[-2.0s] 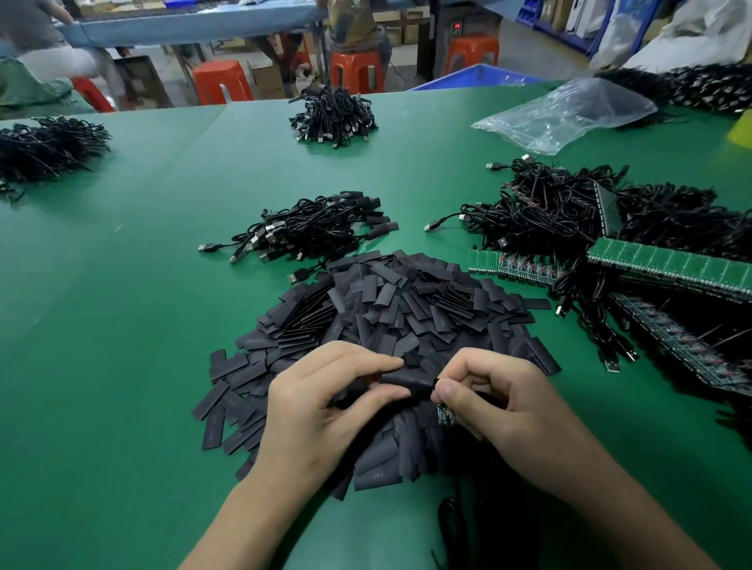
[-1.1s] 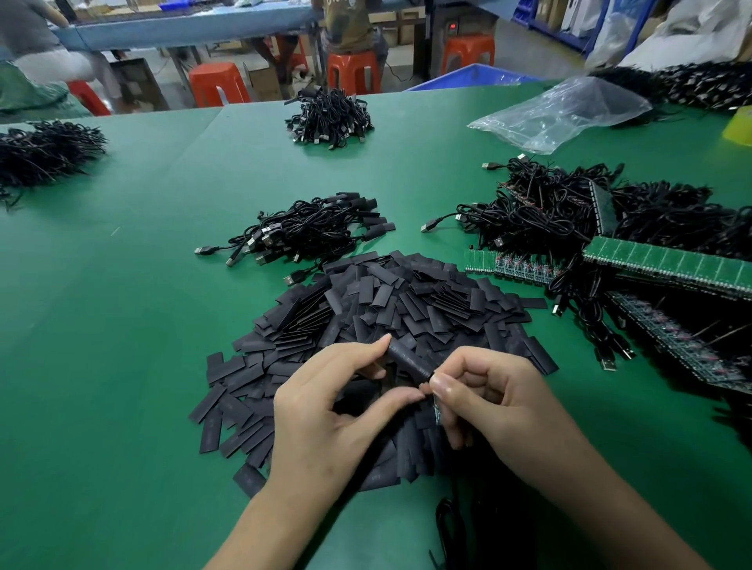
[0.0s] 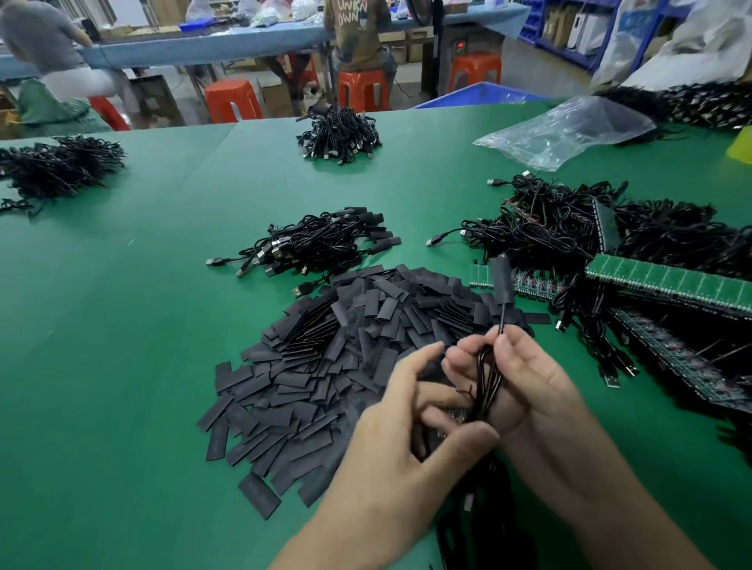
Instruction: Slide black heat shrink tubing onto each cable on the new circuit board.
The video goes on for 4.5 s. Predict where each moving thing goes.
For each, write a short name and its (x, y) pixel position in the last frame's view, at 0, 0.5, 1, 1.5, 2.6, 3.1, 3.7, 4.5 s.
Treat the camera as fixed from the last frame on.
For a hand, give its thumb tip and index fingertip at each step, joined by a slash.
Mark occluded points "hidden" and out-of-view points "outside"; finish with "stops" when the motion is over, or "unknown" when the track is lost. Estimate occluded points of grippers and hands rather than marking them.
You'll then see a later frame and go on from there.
black heat shrink sleeve: (502, 280) (387, 244) (390, 242) (384, 245) stops
black USB cable with small circuit board: (485, 388) (340, 250) (360, 253) hidden hidden hidden hidden hidden
green circuit board strip with cables: (450, 425) (450, 425) (450, 425) (465, 417) (449, 411) (456, 409) (442, 418) (442, 418)
black USB cable with small circuit board: hidden (451, 464) (451, 464) (458, 479) (434, 461) (423, 444) (533, 416) (472, 380)
left hand: (492, 433)/(458, 342) (348, 238)/(345, 206) (369, 243)/(360, 238) (466, 434)/(443, 399) (436, 417)/(435, 417) (430, 414)/(423, 405) (400, 372)/(388, 358) (407, 389)/(429, 370)
right hand: (492, 341)/(480, 344) (485, 344)/(465, 324) (503, 338)/(478, 328) (462, 365)/(454, 369) (441, 410)/(432, 408) (453, 387)/(452, 387) (530, 327)/(516, 355) (447, 384)/(453, 406)

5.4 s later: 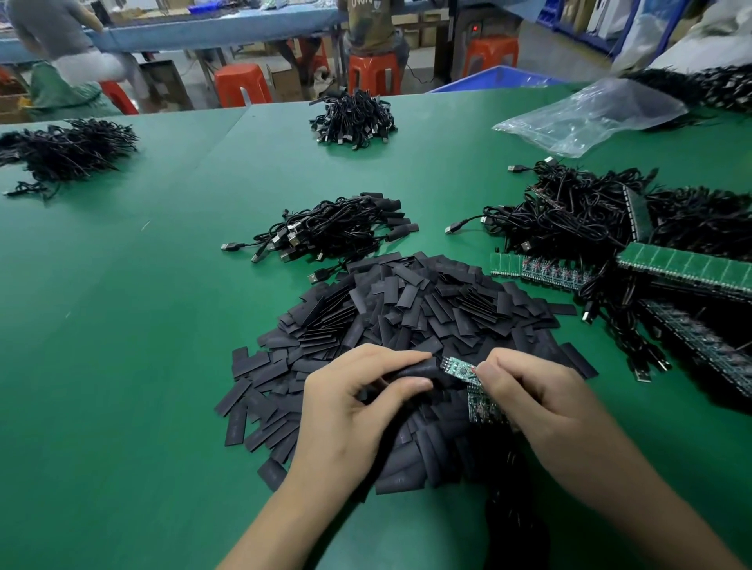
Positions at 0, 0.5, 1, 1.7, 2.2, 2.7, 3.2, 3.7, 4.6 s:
black USB cable with small circuit board: (470, 375) (460, 397) (461, 399) (461, 393) (463, 389) (456, 395) (458, 389) (465, 382) (460, 380)
black heat shrink sleeve: (419, 370) (423, 394) (426, 401) (427, 395) (434, 390) (433, 397) (432, 389) (432, 376) (434, 357)
left hand: (422, 377)/(428, 357) (424, 395)/(432, 374) (432, 405)/(437, 378) (431, 398)/(436, 373) (438, 390)/(438, 372) (433, 395)/(437, 375) (433, 391)/(434, 368) (431, 383)/(415, 345) (440, 386)/(417, 336)
right hand: (475, 362)/(515, 410) (466, 388)/(500, 421) (466, 383)/(503, 424) (469, 378)/(510, 413) (468, 382)/(471, 410) (454, 396)/(465, 421) (459, 387)/(465, 407) (461, 380)/(464, 398) (454, 385)/(458, 397)

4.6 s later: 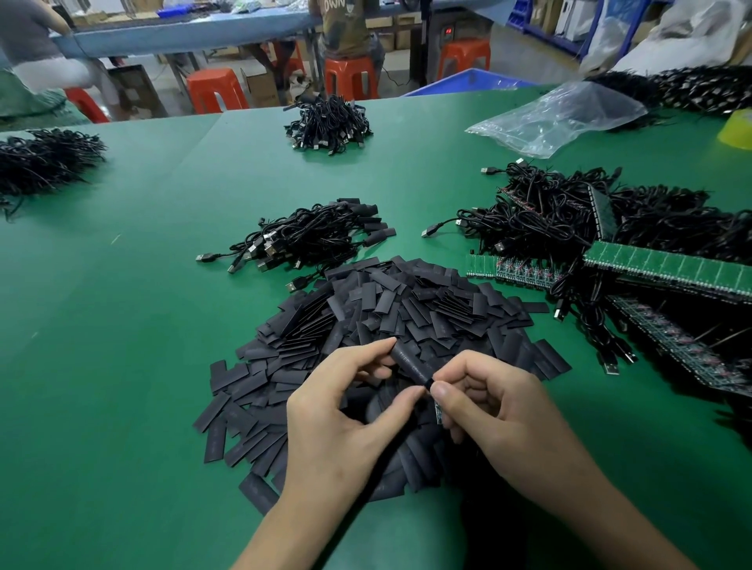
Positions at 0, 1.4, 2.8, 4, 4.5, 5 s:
green circuit board strip with cables: (439, 413) (439, 413) hidden (453, 394) (440, 380) (461, 385)
black USB cable with small circuit board: (436, 383) (448, 388) (410, 437) (346, 262) stops
black heat shrink sleeve: (410, 362) (444, 264) (399, 277) (394, 230) stops
black USB cable with small circuit board: hidden hidden hidden (390, 455) (382, 472) (385, 473)
left hand: (416, 390)/(392, 342) (469, 379)/(472, 394) (418, 400)/(428, 367) (440, 382)/(444, 380) (431, 387)/(432, 383) (427, 398)/(428, 394)
right hand: (431, 388)/(434, 401) (475, 355)/(450, 370) (430, 410)/(432, 403) (429, 410)/(431, 377) (439, 385)/(432, 390) (458, 392)/(456, 405)

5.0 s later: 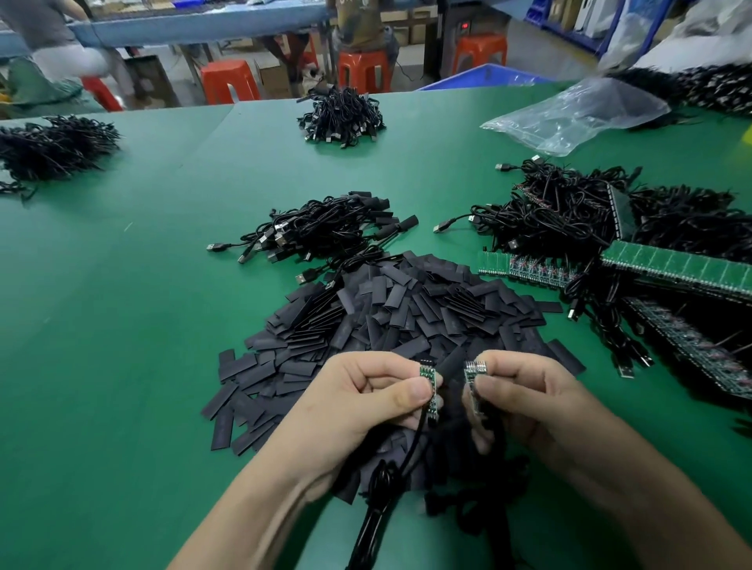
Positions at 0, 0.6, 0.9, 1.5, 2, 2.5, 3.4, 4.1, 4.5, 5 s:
green circuit board strip with cables: (475, 382) (484, 390) (489, 394) hidden hidden hidden hidden hidden hidden hidden
black USB cable with small circuit board: (394, 468) (415, 444) (630, 427) (488, 349) (471, 361) (459, 363) (448, 381) (445, 379) stops
black heat shrink sleeve: hidden hidden hidden (434, 366) (436, 376) (416, 365) (418, 377) stops
left hand: (438, 395)/(439, 390) (410, 353)/(416, 339) (408, 361)/(394, 340) (420, 380)/(412, 382) (440, 388)/(433, 357) (412, 373)/(411, 349) (419, 378)/(420, 352) (422, 387)/(425, 354) (416, 378)/(419, 345) (414, 377)/(420, 343)
right hand: (470, 389)/(468, 402) (452, 388)/(438, 409) (537, 310)/(516, 324) (463, 353)/(473, 378) (452, 367)/(461, 396) (475, 355)/(481, 400) (455, 372)/(479, 418) (453, 372)/(473, 415) (452, 373)/(473, 413) (452, 373)/(471, 409)

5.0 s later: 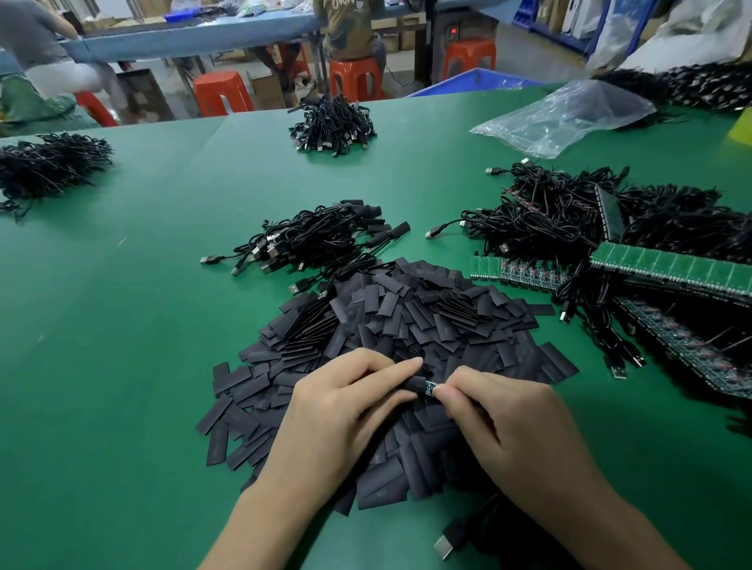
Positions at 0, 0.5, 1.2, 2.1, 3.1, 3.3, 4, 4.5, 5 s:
black USB cable with small circuit board: (432, 389) (443, 396) (443, 388) (442, 397) (444, 400) (442, 401) (445, 389) (435, 394) (503, 379)
black heat shrink sleeve: (414, 384) (426, 398) (418, 389) (425, 397) (429, 398) (428, 398) (422, 367) (407, 357) (536, 277)
left hand: (407, 386)/(411, 351) (420, 404)/(429, 372) (415, 393)/(416, 371) (424, 398)/(425, 379) (423, 398)/(426, 378) (425, 401)/(428, 378) (430, 387)/(403, 341) (408, 377)/(387, 333) (504, 418)/(491, 373)
right hand: (443, 381)/(464, 416) (450, 381)/(469, 423) (449, 387)/(453, 417) (441, 394)/(445, 424) (442, 398)/(449, 426) (440, 394)/(444, 425) (444, 384)/(447, 414) (439, 395)/(439, 416) (526, 332)/(506, 334)

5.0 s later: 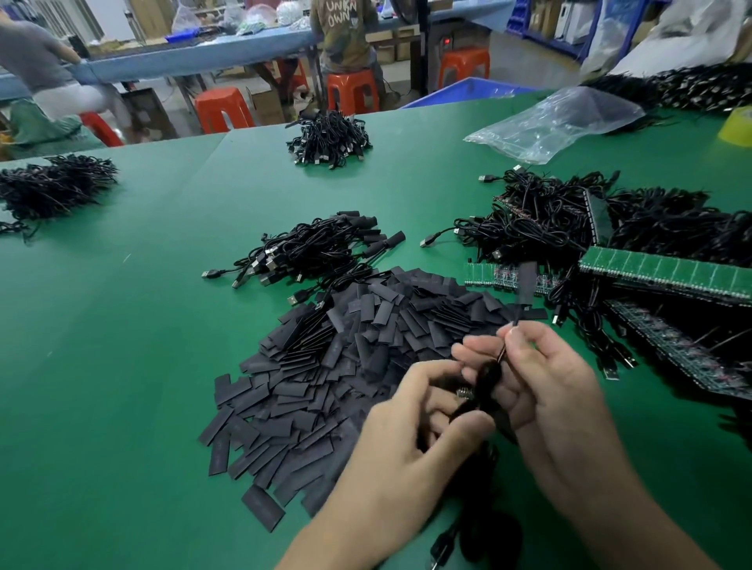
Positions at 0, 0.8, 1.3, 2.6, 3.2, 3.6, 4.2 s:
green circuit board strip with cables: (464, 394) (464, 394) (472, 402) (448, 401) (488, 404) hidden hidden
black USB cable with small circuit board: (488, 382) (306, 218) (269, 228) stops
black heat shrink sleeve: (526, 282) (395, 233) (318, 205) stops
black USB cable with small circuit board: hidden (485, 464) (482, 476) (448, 464) (434, 438) (465, 413) (481, 415)
left hand: (491, 421)/(479, 377) (289, 223)/(284, 208) (494, 413)/(468, 370) (445, 397)/(445, 394) (440, 402)/(430, 391) (381, 351)/(383, 352) (370, 356)/(365, 362)
right hand: (512, 337)/(495, 338) (523, 325)/(485, 318) (517, 329)/(492, 342) (446, 383)/(443, 409) (474, 360)/(483, 366) (461, 362)/(458, 401) (452, 372)/(459, 407)

